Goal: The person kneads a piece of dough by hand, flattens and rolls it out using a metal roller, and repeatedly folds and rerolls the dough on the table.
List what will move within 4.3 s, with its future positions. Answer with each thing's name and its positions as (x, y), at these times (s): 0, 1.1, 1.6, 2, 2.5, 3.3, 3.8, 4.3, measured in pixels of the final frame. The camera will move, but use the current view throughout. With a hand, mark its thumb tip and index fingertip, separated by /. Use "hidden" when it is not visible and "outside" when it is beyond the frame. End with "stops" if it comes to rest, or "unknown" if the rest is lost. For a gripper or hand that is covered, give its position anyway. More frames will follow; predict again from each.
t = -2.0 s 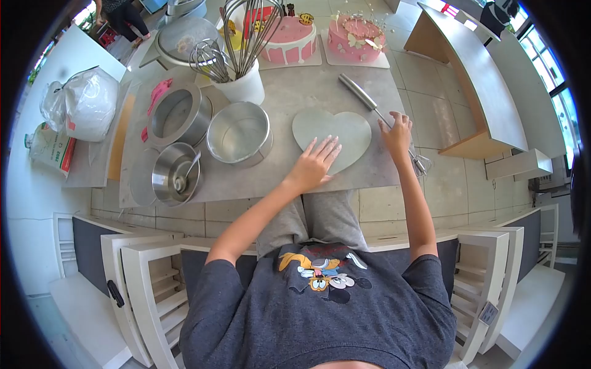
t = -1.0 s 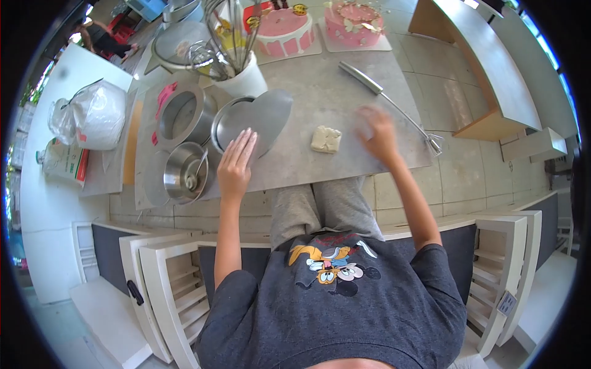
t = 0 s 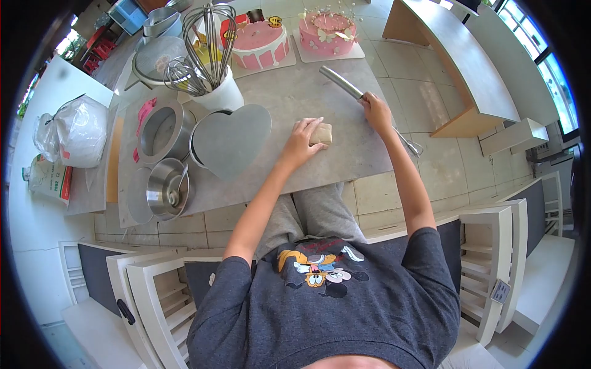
piece of pale dough: (320, 134) (321, 131) (323, 126) (322, 127) (323, 119) stops
long whisk with thick steel handle: (373, 107) (344, 106) (351, 114) (350, 114) (349, 105) (355, 117) (353, 100) (359, 109)
left hand: (324, 148)/(323, 120) (318, 102)/(312, 91) (318, 93)/(312, 88) (317, 97)/(317, 86) (319, 88)/(314, 79) (316, 110)/(312, 91) (317, 91)/(314, 69) (316, 101)/(310, 83)
right hand: (361, 102)/(364, 99) (336, 121)/(343, 106) (336, 113)/(338, 92) (336, 108)/(337, 87) (338, 97)/(337, 76) (334, 112)/(340, 92) (337, 95)/(340, 73) (336, 103)/(343, 85)

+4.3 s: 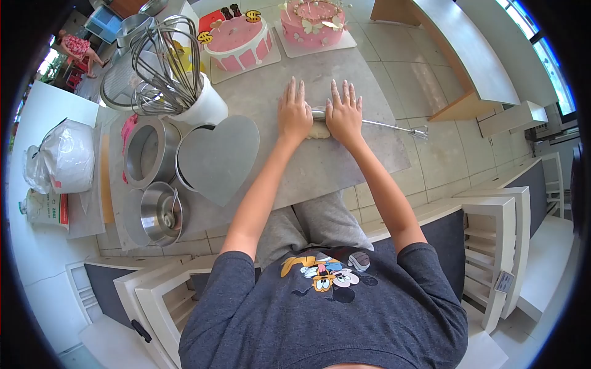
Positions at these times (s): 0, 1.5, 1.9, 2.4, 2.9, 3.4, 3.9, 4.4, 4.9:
long whisk with thick steel handle: (358, 121) (356, 122) (354, 116) (350, 123) (353, 137) (355, 151) (359, 167) (361, 138) (353, 134)
left hand: (307, 102)/(298, 83) (301, 107)/(294, 89) (306, 97)/(304, 77) (315, 102)/(310, 86) (317, 121)/(307, 102) (315, 151)/(305, 124) (304, 169)/(308, 155) (310, 105)/(303, 93) (315, 100)/(306, 82)
right hand: (329, 103)/(335, 82) (323, 115)/(328, 97) (326, 102)/(331, 78) (318, 104)/(324, 82) (320, 123)/(330, 103) (319, 151)/(329, 127) (338, 171)/(343, 156) (339, 141)/(343, 130) (322, 104)/(332, 85)

